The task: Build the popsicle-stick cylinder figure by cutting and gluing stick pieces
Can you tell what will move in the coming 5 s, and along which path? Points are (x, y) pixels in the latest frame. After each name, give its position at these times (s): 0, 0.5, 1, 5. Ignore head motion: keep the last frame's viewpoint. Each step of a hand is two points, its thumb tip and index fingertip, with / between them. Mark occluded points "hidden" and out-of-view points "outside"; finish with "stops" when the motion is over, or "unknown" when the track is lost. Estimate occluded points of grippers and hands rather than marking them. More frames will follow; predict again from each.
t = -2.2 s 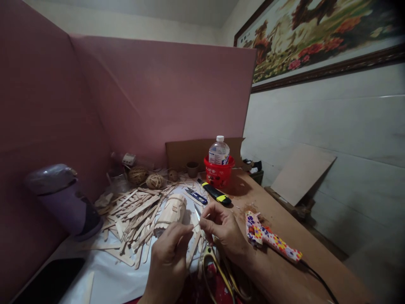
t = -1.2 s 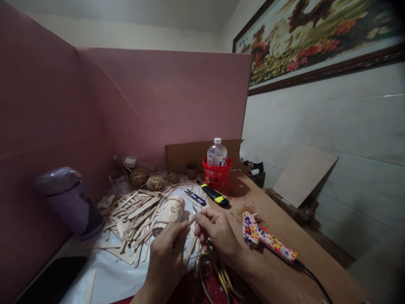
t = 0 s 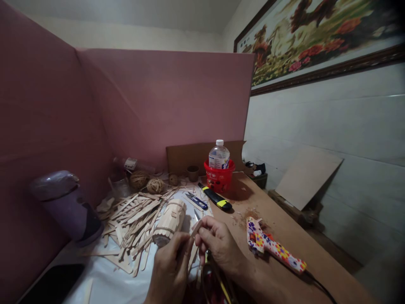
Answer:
left hand: (194, 242)/(196, 246) (194, 240)/(196, 250) (194, 237)/(195, 249) (194, 167)/(195, 163)

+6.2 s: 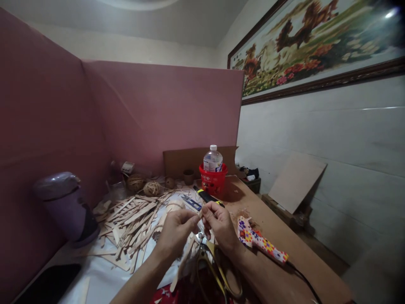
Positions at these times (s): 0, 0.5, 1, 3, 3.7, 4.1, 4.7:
gold-handled scissors: (204, 247) (204, 247) (209, 248) (215, 265) (211, 264) hidden hidden
wooden popsicle stick: (201, 215) (184, 215) (176, 218) (183, 243) (185, 235) (185, 233) (183, 231)
left hand: (203, 214)/(201, 225) (185, 217)/(185, 227) (179, 214)/(179, 226) (188, 223)/(187, 238) (190, 225)/(186, 239) (189, 226)/(187, 239) (187, 226)/(185, 242)
right hand: (202, 205)/(204, 216) (202, 209)/(201, 215) (215, 276)/(209, 257) (203, 288)/(197, 269) (200, 283)/(195, 271) unknown

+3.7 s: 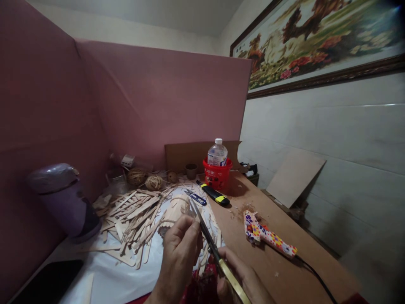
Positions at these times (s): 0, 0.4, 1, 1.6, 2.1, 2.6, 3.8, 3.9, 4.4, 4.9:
gold-handled scissors: (218, 258) hidden hidden (214, 251) (213, 252) (211, 249) (210, 246) (209, 246) (222, 240) (244, 234)
wooden popsicle stick: (196, 230) (196, 228) (194, 226) (199, 227) (197, 228) (196, 226) (198, 227) (197, 228) (197, 244) (206, 232)
left hand: (200, 220)/(196, 234) (200, 221)/(198, 235) (198, 221)/(196, 238) (204, 220)/(200, 237) (202, 218)/(198, 234) (201, 219)/(194, 234) (201, 221)/(195, 234) (201, 221)/(195, 234) (201, 216)/(198, 230) (199, 215)/(195, 224)

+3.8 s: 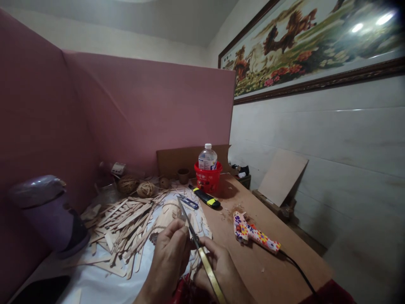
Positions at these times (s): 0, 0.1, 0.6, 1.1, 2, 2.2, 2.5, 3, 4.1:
gold-handled scissors: (200, 249) (199, 249) (211, 242) (230, 234) (216, 235) (209, 254) (209, 258) stops
wooden popsicle stick: (187, 231) (187, 232) (186, 248) (195, 235) (188, 245) stops
left hand: (190, 225)/(184, 238) (190, 225)/(184, 238) (190, 220)/(188, 234) (188, 219)/(185, 228) (193, 225)/(194, 237) (189, 223)/(188, 236) (189, 222)/(188, 234) (192, 223)/(188, 237) (193, 223)/(189, 233)
right hand: (189, 272)/(185, 253) (191, 273)/(186, 253) (196, 253)/(199, 240) (206, 238)/(213, 228) (201, 240)/(199, 230) (207, 266)/(191, 257) (210, 270)/(190, 259) (210, 276)/(193, 264) (190, 282)/(193, 266)

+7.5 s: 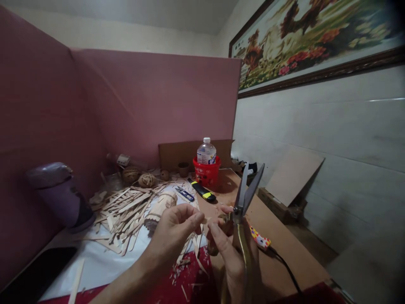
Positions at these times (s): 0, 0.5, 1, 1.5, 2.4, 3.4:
gold-handled scissors: (238, 224) (221, 221) (222, 219) (219, 225) (202, 217) (179, 250)
wooden popsicle stick: hidden hidden hidden (177, 241) (172, 242) (163, 231)
tiny cut wood piece: (206, 220) (194, 223) hidden hidden hidden hidden
left hand: (208, 212)/(202, 225) (195, 219)/(194, 230) (187, 251)/(192, 262) (185, 228)/(182, 235) (183, 229)/(179, 240) (169, 213)/(166, 228)
right hand: (214, 222)/(221, 209) (199, 220)/(207, 207) (203, 218)/(211, 209) (198, 225)/(208, 213) (183, 221)/(195, 207) (170, 263)/(166, 256)

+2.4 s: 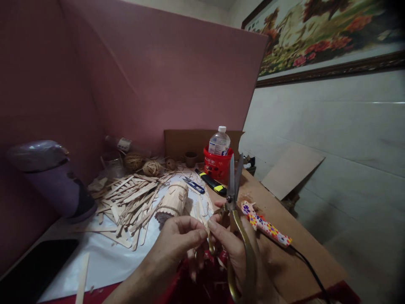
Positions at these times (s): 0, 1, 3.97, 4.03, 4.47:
gold-handled scissors: (233, 215) (212, 251) hidden hidden (232, 230)
wooden popsicle stick: (200, 241) (188, 228) (184, 243) (184, 243) hidden
left hand: (213, 227)/(207, 239) (194, 208)/(191, 224) (197, 216)/(192, 233) (197, 216)/(193, 233) (210, 235)/(201, 249)
right hand: (213, 218)/(220, 201) (213, 273)/(190, 255) unknown

